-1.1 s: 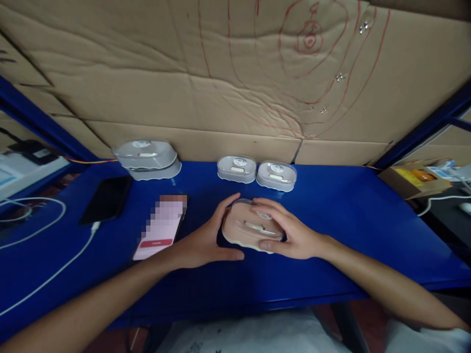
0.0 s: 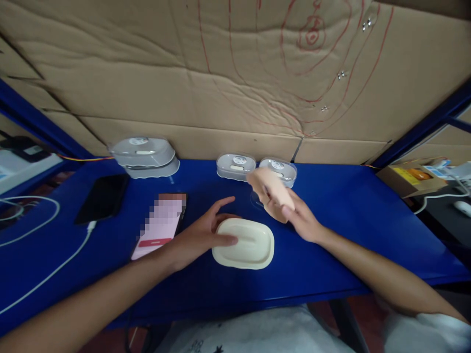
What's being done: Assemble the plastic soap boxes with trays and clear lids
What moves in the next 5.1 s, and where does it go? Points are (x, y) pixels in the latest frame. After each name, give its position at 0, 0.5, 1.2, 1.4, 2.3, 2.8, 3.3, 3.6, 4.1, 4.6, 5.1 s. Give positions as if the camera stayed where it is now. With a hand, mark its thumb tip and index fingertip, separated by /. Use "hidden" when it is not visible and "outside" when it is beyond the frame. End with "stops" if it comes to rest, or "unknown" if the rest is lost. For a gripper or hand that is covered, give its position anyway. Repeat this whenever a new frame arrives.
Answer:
peach soap box tray: (271, 193) (268, 193) (241, 223) (238, 220) (243, 224) (243, 223) (246, 225) (268, 218) (324, 181) (271, 171) (270, 171)
gray soap box tray: (235, 169) (235, 169) (235, 169) (235, 169) (235, 169) (235, 169) (235, 169) (235, 169) (237, 170) (251, 224) (252, 229)
clear lid with sticker: (259, 201) (259, 201) (259, 201) (268, 197) (247, 219) (245, 218) (249, 220) (268, 214) (324, 177) (272, 167) (271, 166)
clear lid with sticker: (236, 163) (236, 163) (236, 163) (236, 163) (236, 163) (236, 163) (236, 163) (236, 163) (237, 164) (251, 218) (260, 202)
cream soap box base: (244, 243) (237, 216) (242, 224) (239, 220) hidden hidden hidden hidden hidden hidden hidden
left hand: (241, 238)/(234, 199) (220, 199)/(232, 198) (229, 207)/(241, 203) (224, 202)/(236, 202) (226, 204)/(248, 206) (225, 204)/(249, 203) (228, 205)/(244, 206) (233, 217)/(240, 195) (232, 179)/(236, 163) (237, 240)/(246, 205) (241, 251)/(239, 197)
right hand: (282, 206)/(267, 204) (276, 216)/(262, 197) (254, 252)/(237, 230) (262, 232)/(253, 200) (260, 249)/(249, 216) (259, 249)/(251, 220) (260, 251)/(251, 219) (278, 237)/(267, 209) (331, 192)/(330, 174) (269, 210)/(266, 176) (270, 216)/(260, 196)

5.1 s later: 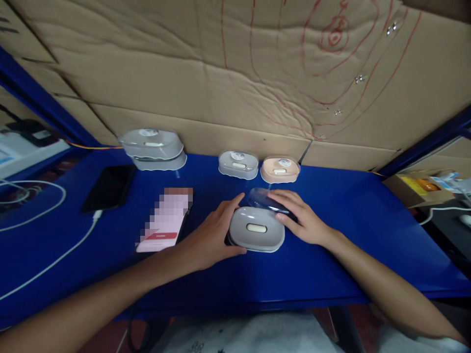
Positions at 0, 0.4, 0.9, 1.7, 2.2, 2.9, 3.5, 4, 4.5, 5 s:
gray soap box tray: (257, 229) (251, 224) (296, 178) (249, 218) (240, 218) (248, 220) (251, 221) (259, 224) (327, 189) (297, 174)
gray soap box tray: (238, 166) (238, 166) (238, 166) (238, 166) (238, 166) (238, 166) (238, 166) (238, 166) (242, 166) (263, 229)
clear lid with sticker: (268, 202) (277, 195) (277, 195) (277, 195) (274, 195) (251, 216) (254, 217) (261, 219) (328, 184) (298, 169)
clear lid with sticker: (238, 160) (238, 160) (238, 160) (238, 160) (238, 160) (238, 160) (238, 160) (238, 160) (242, 161) (264, 224)
cream soap box base: (257, 229) (250, 241) (246, 219) (249, 224) (242, 217) hidden hidden hidden hidden hidden
left hand: (245, 250)/(245, 196) (251, 241)/(245, 200) (239, 217)/(241, 202) (235, 206)/(248, 199) (227, 201)/(238, 199) (231, 200)/(251, 200) (233, 204)/(250, 203) (240, 210)/(244, 205) (242, 175)/(244, 156) (246, 242)/(264, 217)
right hand: (276, 217)/(267, 196) (263, 250)/(256, 225) (311, 183)/(289, 180) (260, 244)/(248, 219) (273, 209)/(273, 185) (262, 244)/(258, 211) (264, 249)/(260, 213) (266, 244)/(257, 212) (329, 196)/(326, 179) (308, 184)/(307, 165)

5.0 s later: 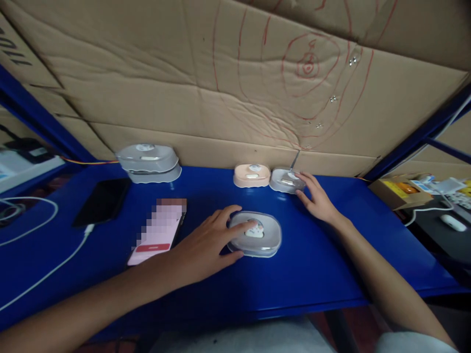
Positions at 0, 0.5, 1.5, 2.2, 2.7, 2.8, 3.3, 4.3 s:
gray soap box tray: (287, 182) (269, 179) stops
gray soap box tray: (255, 235) (255, 237) (278, 186) (246, 217) (240, 217) (242, 218) (252, 224) (282, 211)
clear lid with sticker: (288, 177) (270, 174) stops
clear lid with sticker: (255, 230) (262, 211) hidden (279, 204) (275, 200) (271, 199) (254, 221) (283, 206)
cream soap box base: hidden (255, 237) (242, 216) (246, 223) (241, 217) (242, 218) hidden hidden
left hand: (240, 251)/(256, 224) (243, 256)/(242, 205) (236, 225)/(229, 196) (241, 231)/(232, 197) (233, 214)/(229, 199) (234, 216)/(230, 199) (234, 218)/(239, 198) (231, 224)/(241, 211)
right hand: (298, 191)/(296, 174) (271, 227)/(261, 201) (290, 194)/(273, 193) (260, 248)/(247, 223) (277, 212)/(273, 191) (274, 217)/(270, 193) (259, 254)/(253, 218) (291, 223)/(283, 202)

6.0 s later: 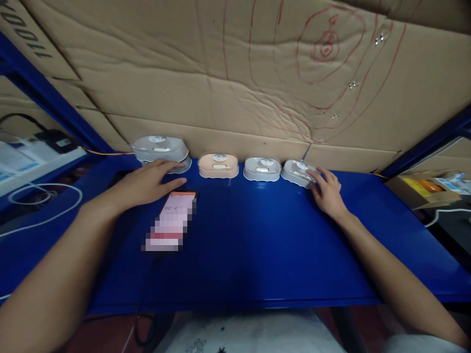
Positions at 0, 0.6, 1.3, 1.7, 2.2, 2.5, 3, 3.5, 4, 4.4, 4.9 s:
peach soap box tray: (219, 167) (221, 176) (260, 227) (258, 233) (256, 216) (287, 178) (257, 211) (256, 221) stops
gray soap box tray: (300, 175) (294, 173) (286, 173) stops
clear lid with sticker: (219, 162) (221, 171) (266, 212) (280, 199) (283, 196) (283, 196) (283, 196) (281, 194) (259, 215) (260, 215) (261, 218)
clear lid with sticker: (300, 170) (295, 169) (286, 168) stops
cream soap box base: hidden hidden (260, 227) (257, 233) (256, 219) (256, 216) (256, 218) (256, 222) hidden hidden hidden
left hand: (191, 177)/(186, 165) (215, 183)/(215, 165) (249, 249)/(253, 201) (245, 255)/(249, 204) (253, 235)/(244, 191) (251, 235)/(242, 190) (252, 235)/(246, 188) (244, 242)/(252, 208) (249, 244)/(249, 194) (250, 243)/(252, 198) (249, 248)/(256, 198)
right hand: (311, 184)/(306, 171) (303, 185)/(299, 171) (272, 229)/(265, 197) (274, 230)/(265, 206) (270, 236)/(260, 216) (301, 190)/(284, 186) (271, 235)/(258, 211) (281, 205)/(279, 187) (276, 236)/(261, 211) (274, 238)/(262, 213) (274, 248)/(268, 200)

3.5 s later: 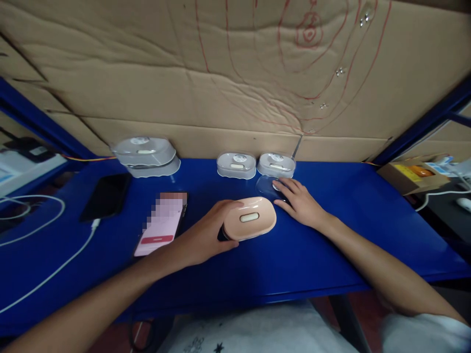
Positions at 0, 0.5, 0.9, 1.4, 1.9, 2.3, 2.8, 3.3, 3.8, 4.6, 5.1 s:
clear lid with sticker: (274, 189) (251, 212) (252, 212) (253, 215) (253, 217) (254, 218) (253, 217) (254, 216) (254, 217) stops
left hand: (238, 240)/(244, 205) (242, 242)/(241, 192) (243, 241)/(244, 195) (242, 246)/(247, 195) (243, 246)/(249, 197) (244, 245)/(247, 198) (244, 245)/(245, 196) (245, 245)/(245, 197) (246, 247)/(246, 200) (246, 252)/(250, 204) (247, 250)/(249, 204)
right hand: (274, 200)/(271, 182) (269, 232)/(253, 208) (268, 234)/(254, 210) (269, 244)/(260, 196) (266, 246)/(258, 199) (263, 247)/(257, 200) (261, 246)/(256, 199) (260, 246)/(254, 199) (263, 245)/(254, 200) stops

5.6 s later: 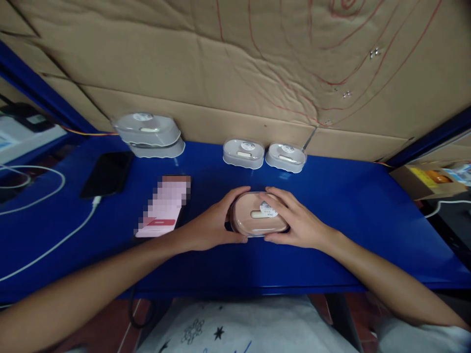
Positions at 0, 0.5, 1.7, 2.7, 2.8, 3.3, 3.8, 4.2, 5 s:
peach soap box tray: (259, 215) (260, 216) (306, 161) (297, 161) stops
gray soap box tray: (244, 155) (244, 155) (261, 192) (262, 218) (263, 218) (260, 218) (292, 174) (286, 180) (261, 203)
clear lid with sticker: (261, 212) (261, 213) (312, 155) (303, 153) stops
clear lid with sticker: (244, 150) (244, 150) (263, 186) (274, 183) (276, 181) (267, 183) stops
cream soap box base: hidden hidden hidden (262, 218) (262, 217) (259, 231) (274, 235) (267, 235) (249, 222)
left hand: (250, 243)/(252, 191) (249, 241)/(251, 193) (242, 214)/(252, 193) (241, 231)/(253, 202) (241, 232)/(251, 211) (245, 238)/(253, 194) (244, 234)/(259, 226) (246, 250)/(259, 237) (252, 240)/(244, 184)
right hand: (265, 240)/(259, 195) (268, 239)/(258, 202) (320, 165)/(324, 145) (282, 200)/(274, 184) (282, 198)/(274, 184) (269, 240)/(260, 222) (320, 166)/(297, 162) (315, 170)/(289, 167) (285, 234)/(269, 210)

